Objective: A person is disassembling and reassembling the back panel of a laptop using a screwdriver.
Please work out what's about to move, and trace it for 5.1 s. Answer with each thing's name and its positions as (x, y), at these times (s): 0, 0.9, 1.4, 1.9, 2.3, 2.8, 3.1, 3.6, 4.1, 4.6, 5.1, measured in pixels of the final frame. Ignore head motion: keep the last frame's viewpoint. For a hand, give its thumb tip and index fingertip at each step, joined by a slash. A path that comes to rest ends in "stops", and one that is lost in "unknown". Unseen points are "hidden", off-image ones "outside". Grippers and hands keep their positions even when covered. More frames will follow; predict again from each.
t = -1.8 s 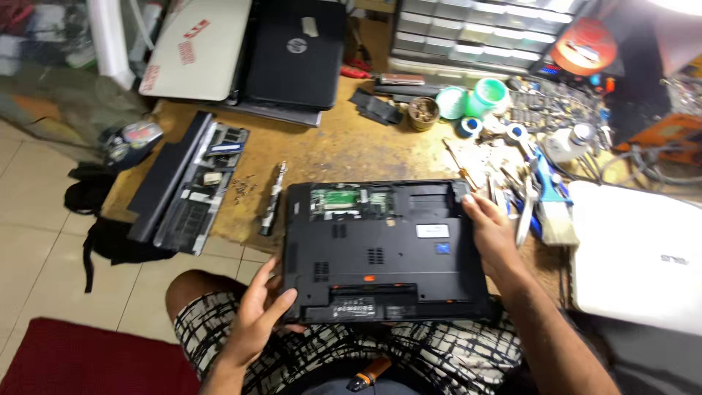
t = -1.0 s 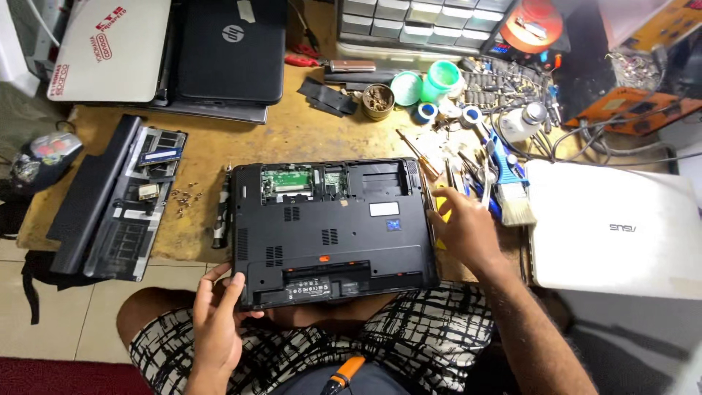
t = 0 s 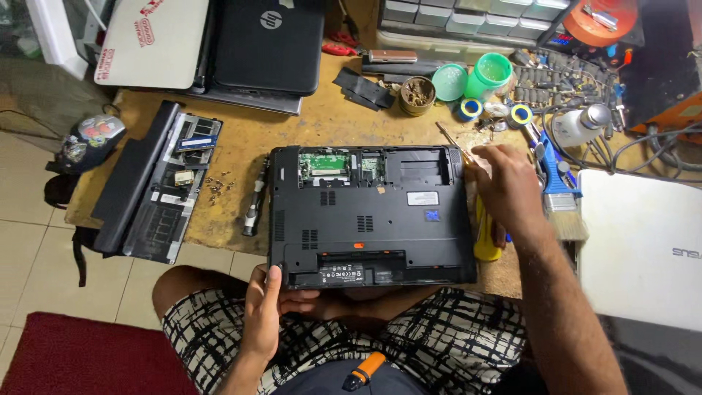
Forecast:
small red-handled screwdriver: (463, 150) (425, 189) (408, 189) (299, 183) (284, 183) (281, 181) (277, 178) hidden hidden hidden hidden
left hand: (275, 268)/(288, 270) (233, 194)/(227, 185) (231, 191)/(235, 199) (260, 194)/(259, 192) (258, 198)/(258, 195) (274, 193)/(268, 191) (266, 199)/(273, 190) (257, 205)/(259, 192) (276, 228)/(276, 220) (214, 207)/(211, 205) (199, 207)/(199, 209)
right hand: (476, 168)/(475, 152) (430, 192)/(425, 191) (413, 194)/(412, 181) (296, 174)/(291, 171) (278, 177)/(274, 175) (274, 179)/(278, 176) (278, 168)/(277, 174) (260, 180)/(264, 177) (257, 184)/(251, 175) (260, 178)/(239, 170) (256, 178)/(252, 170)

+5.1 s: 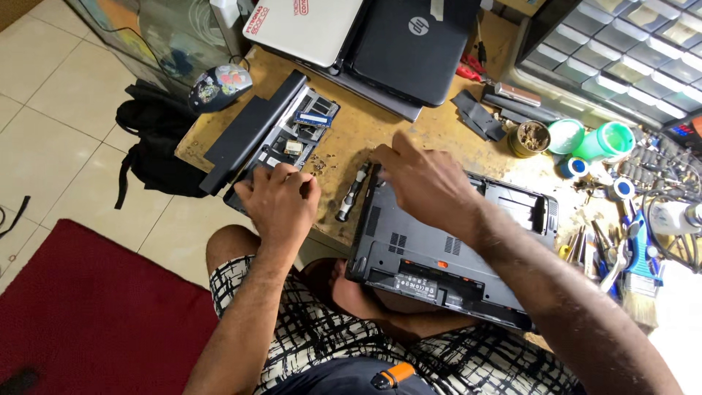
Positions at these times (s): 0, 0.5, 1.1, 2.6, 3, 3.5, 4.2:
left hand: (307, 179)/(308, 181) (314, 177)/(310, 180) (378, 228)/(373, 232) (381, 267)/(382, 262) (379, 270)/(381, 261) (394, 269)/(383, 262) (385, 260)/(383, 274)
right hand: (385, 173)/(380, 164) (385, 175)/(387, 168) (395, 177)/(371, 173) (404, 267)/(405, 257) (400, 266)/(397, 266) (393, 269)/(390, 266) (397, 266)/(384, 268)

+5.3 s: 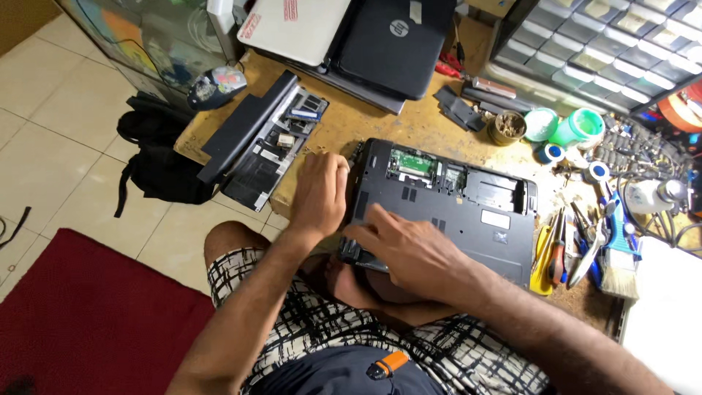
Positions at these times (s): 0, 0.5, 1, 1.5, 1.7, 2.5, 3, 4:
small red-handled screwdriver: hidden hidden hidden (361, 246) (362, 246) (551, 250) (591, 250) (571, 201)
left hand: (345, 171)/(343, 175) (325, 222)/(340, 233) (321, 220)/(338, 236) (323, 219)/(340, 236) (327, 216)/(343, 233) (481, 246)/(477, 242) (528, 250)/(521, 248) (521, 216)/(528, 211)
right hand: (387, 240)/(353, 233) (374, 242)/(371, 245) (374, 236)/(375, 241) (374, 238)/(375, 240) (380, 236)/(381, 239) (543, 253)/(571, 247) (572, 249)/(597, 240) (557, 208)/(568, 193)

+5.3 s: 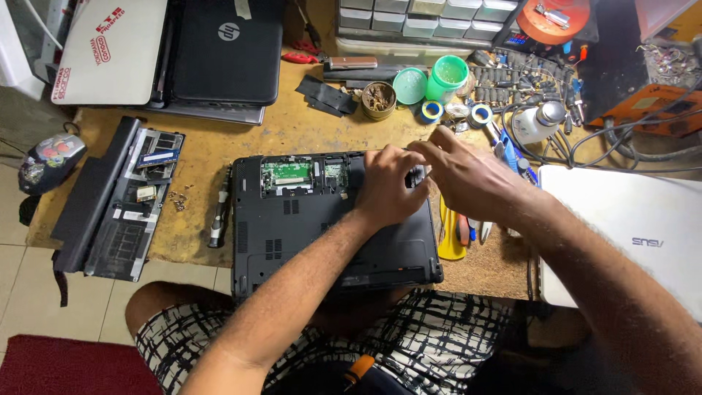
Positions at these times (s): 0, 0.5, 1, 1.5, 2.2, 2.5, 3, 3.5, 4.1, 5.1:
small red-handled screwdriver: (428, 173) (429, 176) (427, 174) (419, 182) (430, 142) (424, 144) (412, 148) stops
black and silver precision screwdriver: (219, 212) (219, 212) (219, 212) (219, 212) (219, 212) (219, 212) (218, 199) (267, 229) (344, 218) (338, 247)
left hand: (428, 183)/(423, 163) (352, 245)/(350, 220) (325, 297)/(338, 240) (308, 296)/(336, 253) (300, 280)/(335, 251) (305, 284)/(339, 252) (213, 219)/(207, 211) (262, 243)/(259, 234) (201, 188)/(194, 182) (261, 245)/(275, 255)
right hand: (437, 172)/(415, 146) (433, 176)/(425, 145) (432, 165)/(429, 152) (425, 171)/(426, 166) (436, 148)/(436, 141) (427, 149)/(428, 143) (405, 169)/(405, 154) (285, 249)/(286, 215) (328, 228)/(323, 224) (347, 251)/(347, 243)

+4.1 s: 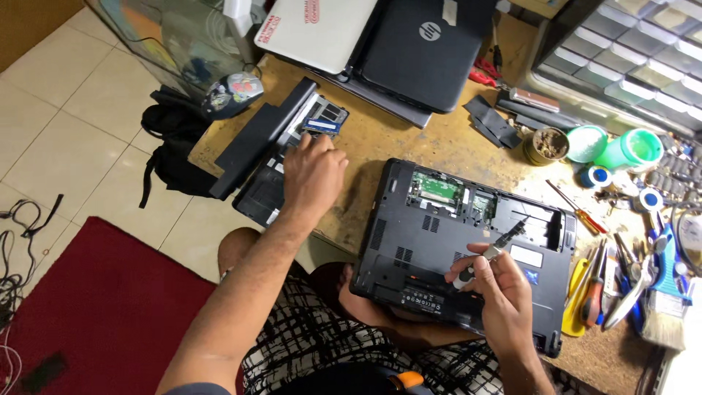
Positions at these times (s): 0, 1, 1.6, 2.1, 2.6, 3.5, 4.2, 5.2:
black and silver precision screwdriver: (490, 253) (489, 283) (487, 299) (492, 302) (459, 298) (441, 294) stops
left hand: (347, 167)/(342, 159) (422, 253)/(425, 266) (422, 259)/(425, 268) (396, 256)/(425, 239) (400, 295)/(448, 280) (399, 291)/(436, 263) (398, 289)/(432, 256) (411, 277)/(431, 257)
right hand: (479, 259)/(468, 251) (507, 294)/(512, 287) (494, 317)/(505, 308) (503, 309)/(509, 304) (460, 308)/(464, 301) (439, 294)/(444, 287) (433, 295)/(429, 278) (450, 293)/(425, 274)

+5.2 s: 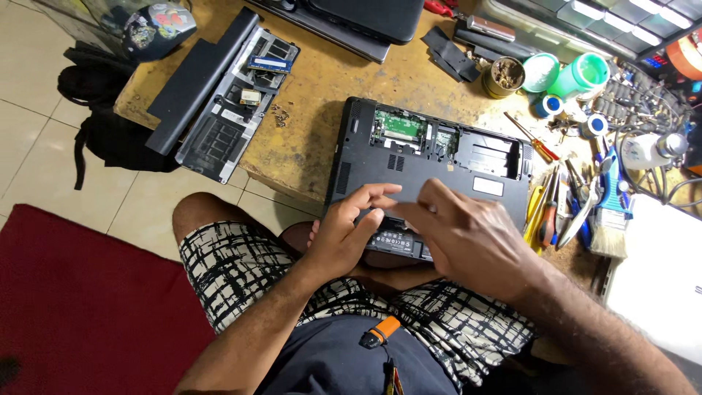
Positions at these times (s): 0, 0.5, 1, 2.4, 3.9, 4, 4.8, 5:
black and silver precision screwdriver: (406, 223) (423, 224) (442, 223) (427, 225) (348, 239) (346, 242) (341, 239) (334, 241)
left hand: (379, 210)/(399, 190) (268, 130)/(272, 125) (277, 111)/(275, 106) (354, 223)/(357, 223) (323, 238)/(323, 229) stops
right hand: (419, 222)/(394, 206) (426, 233)/(422, 220) (448, 234)/(448, 218) (428, 231)/(458, 220) (347, 249)/(347, 233) (342, 248)/(339, 241) (331, 277)/(332, 220) (328, 270)/(335, 229)

